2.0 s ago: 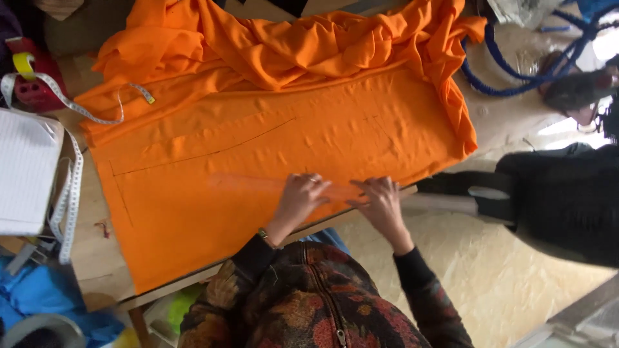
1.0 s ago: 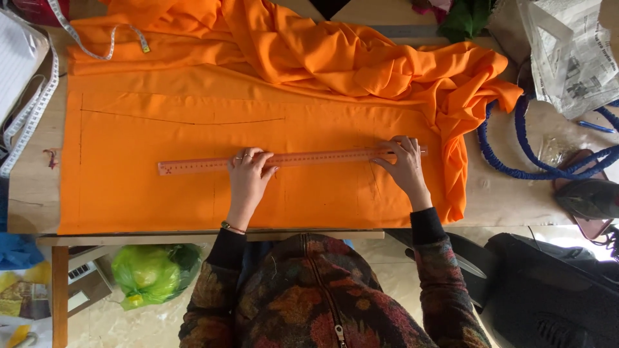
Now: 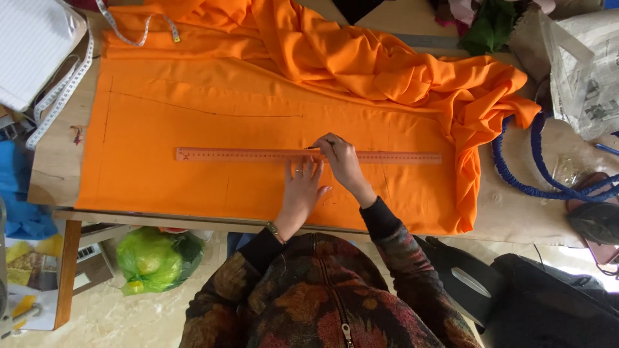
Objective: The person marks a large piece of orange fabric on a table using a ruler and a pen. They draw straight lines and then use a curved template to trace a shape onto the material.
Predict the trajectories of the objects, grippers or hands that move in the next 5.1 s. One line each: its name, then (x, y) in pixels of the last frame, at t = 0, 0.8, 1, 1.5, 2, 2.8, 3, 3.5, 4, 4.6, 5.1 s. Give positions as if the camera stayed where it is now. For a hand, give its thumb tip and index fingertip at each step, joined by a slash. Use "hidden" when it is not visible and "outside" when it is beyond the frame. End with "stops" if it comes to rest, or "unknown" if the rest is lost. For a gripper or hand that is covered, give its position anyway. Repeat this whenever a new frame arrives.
clear pink straight ruler: (308, 156) (308, 156) (308, 156) (307, 156) (307, 155) (312, 156) (319, 178) (334, 219) (491, 171) (497, 147) (497, 147)
thin dark pen: (320, 146) (413, 146) (396, 146) (339, 144) (367, 168) (415, 208) hidden hidden hidden (551, 81) (569, 58)
left hand: (329, 187)/(320, 162) (340, 189)/(329, 162) (355, 190)/(345, 165) (356, 194)/(345, 165) (354, 191)/(346, 163) (317, 162)/(309, 151) (328, 182)/(324, 177) (338, 219)/(335, 214) (413, 203)/(413, 189) (430, 196)/(430, 184) (420, 195)/(421, 182)
right hand: (321, 138)/(314, 145) (418, 132)/(411, 145) (397, 135)/(394, 145) (330, 139)/(335, 142) (431, 137)/(430, 138) (415, 207)/(408, 203) (398, 213)/(401, 203) (354, 228)/(360, 228) (489, 166)/(490, 163) (528, 78)/(519, 85) (530, 81)/(535, 78)

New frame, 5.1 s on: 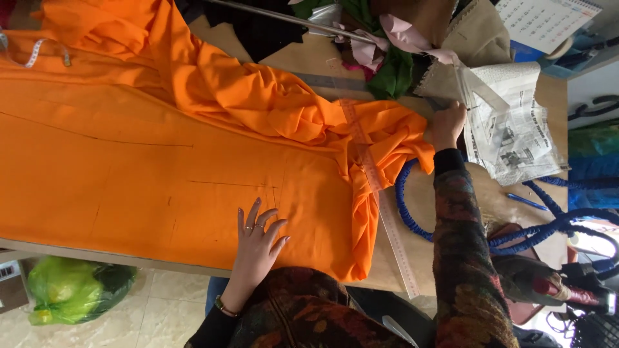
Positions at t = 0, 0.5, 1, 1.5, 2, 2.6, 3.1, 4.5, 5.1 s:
thin dark pen: (464, 108) hidden hidden hidden hidden hidden hidden hidden (259, 206)
gray French curve template: hidden hidden (423, 81) (299, 168) (254, 184) (244, 172) (242, 171) (242, 171) (251, 166)
left hand: (288, 237)/(286, 224) (286, 233)/(284, 223) (287, 232)/(285, 221) (266, 234)/(270, 190) (242, 178)/(250, 183) (247, 200)/(227, 183) (246, 199)/(223, 182) (241, 199)/(221, 183) (216, 173)/(224, 167)
right hand: (432, 127)/(438, 125) (429, 121)/(437, 110) (428, 108)/(430, 109) (372, 197)/(356, 193) (301, 206)/(295, 179) (292, 186)/(284, 165) (290, 184)/(284, 164) (288, 184)/(285, 167) (280, 189)/(264, 190)

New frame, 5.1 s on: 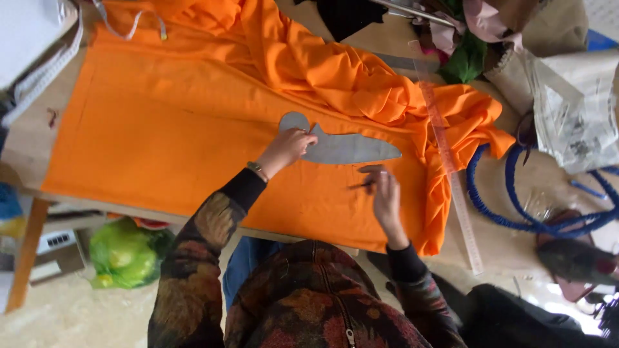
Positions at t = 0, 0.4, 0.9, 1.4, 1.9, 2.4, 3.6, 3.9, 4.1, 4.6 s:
thin dark pen: (360, 185) (291, 157) (280, 146) (283, 149) (280, 146) (307, 160) (308, 161) (363, 163) (340, 161) (282, 146)
left hand: (302, 153)/(310, 147) (303, 152)/(329, 147) stops
right hand: (385, 169)/(363, 170) (286, 164)/(283, 152) (266, 151)/(270, 144) (271, 155)/(273, 145) (265, 147)/(269, 143) (310, 166)/(303, 162) (305, 160)/(300, 162) (370, 166)/(360, 163) (338, 167)/(331, 161) (269, 148)/(269, 142)

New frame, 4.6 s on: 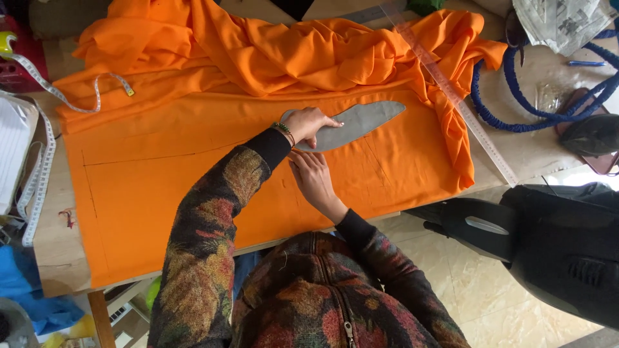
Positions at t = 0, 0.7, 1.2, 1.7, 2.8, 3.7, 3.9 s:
thin dark pen: (300, 153) (328, 156) (297, 149) (302, 151) (309, 155) (366, 141) (376, 136)
right hand: (289, 160)/(286, 154) (322, 160)/(316, 158) (284, 157)/(285, 156) (290, 160)/(291, 160) (302, 159)/(298, 153) (366, 139)/(357, 140) (382, 133)/(373, 134)

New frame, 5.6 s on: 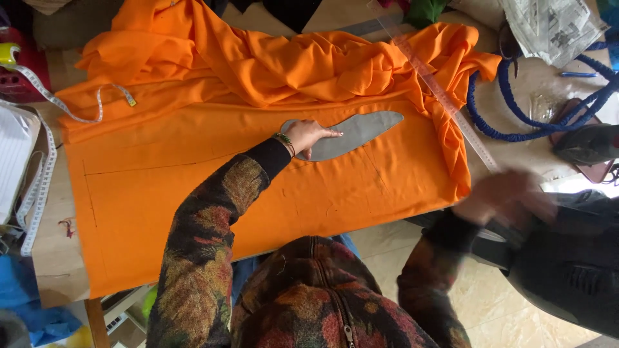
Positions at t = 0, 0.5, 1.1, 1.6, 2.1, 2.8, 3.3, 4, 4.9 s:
thin dark pen: hidden (329, 160) (308, 162) (299, 159) (307, 165) (327, 168) (393, 134) hidden hidden
left hand: (301, 150)/(338, 133) (303, 162)/(337, 136) (303, 162)/(337, 134) (303, 161)/(337, 134) (303, 162)/(338, 134) (302, 162)/(336, 136) (300, 160)/(339, 135) (357, 195)/(368, 182) (390, 209)/(389, 196)
right hand: (536, 224)/(537, 214) (335, 162)/(327, 159) (302, 172)/(295, 162) (291, 169)/(288, 160) (299, 174)/(295, 167) (328, 174)/(321, 171) (395, 142)/(386, 137) (380, 133)/(384, 109) (384, 140)/(384, 115)

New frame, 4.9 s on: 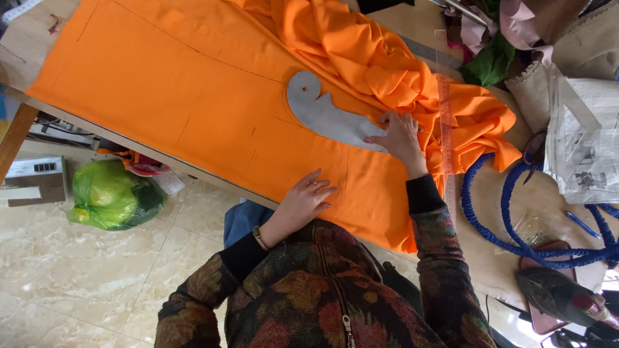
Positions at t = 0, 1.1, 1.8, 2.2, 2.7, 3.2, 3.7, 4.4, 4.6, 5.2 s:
clear pink straight ruler: (448, 150) (448, 150) (418, 192) (309, 271) (303, 285) stops
thin dark pen: hidden hidden hidden (304, 290) (300, 299) (314, 286) (315, 288) (329, 289) (370, 261) (359, 194)
gray French curve template: (334, 120) (475, 99) (473, 156) stops
left hand: (330, 204)/(336, 190) (330, 211)/(338, 198) (307, 200)/(317, 189) (317, 227)/(336, 200) (320, 229)/(333, 210) (320, 228)/(334, 213) (321, 229)/(334, 216) (320, 228)/(334, 216) (320, 230)/(334, 217) (317, 233)/(332, 215)
right hand: (367, 143)/(382, 122) (457, 145)/(461, 144) (418, 220)/(411, 221) (303, 288)/(299, 284) (300, 296)/(293, 293) (313, 283)/(310, 277) (314, 284)/(310, 280) (321, 284)/(324, 279) (370, 269)/(362, 255) (367, 189)/(358, 191)

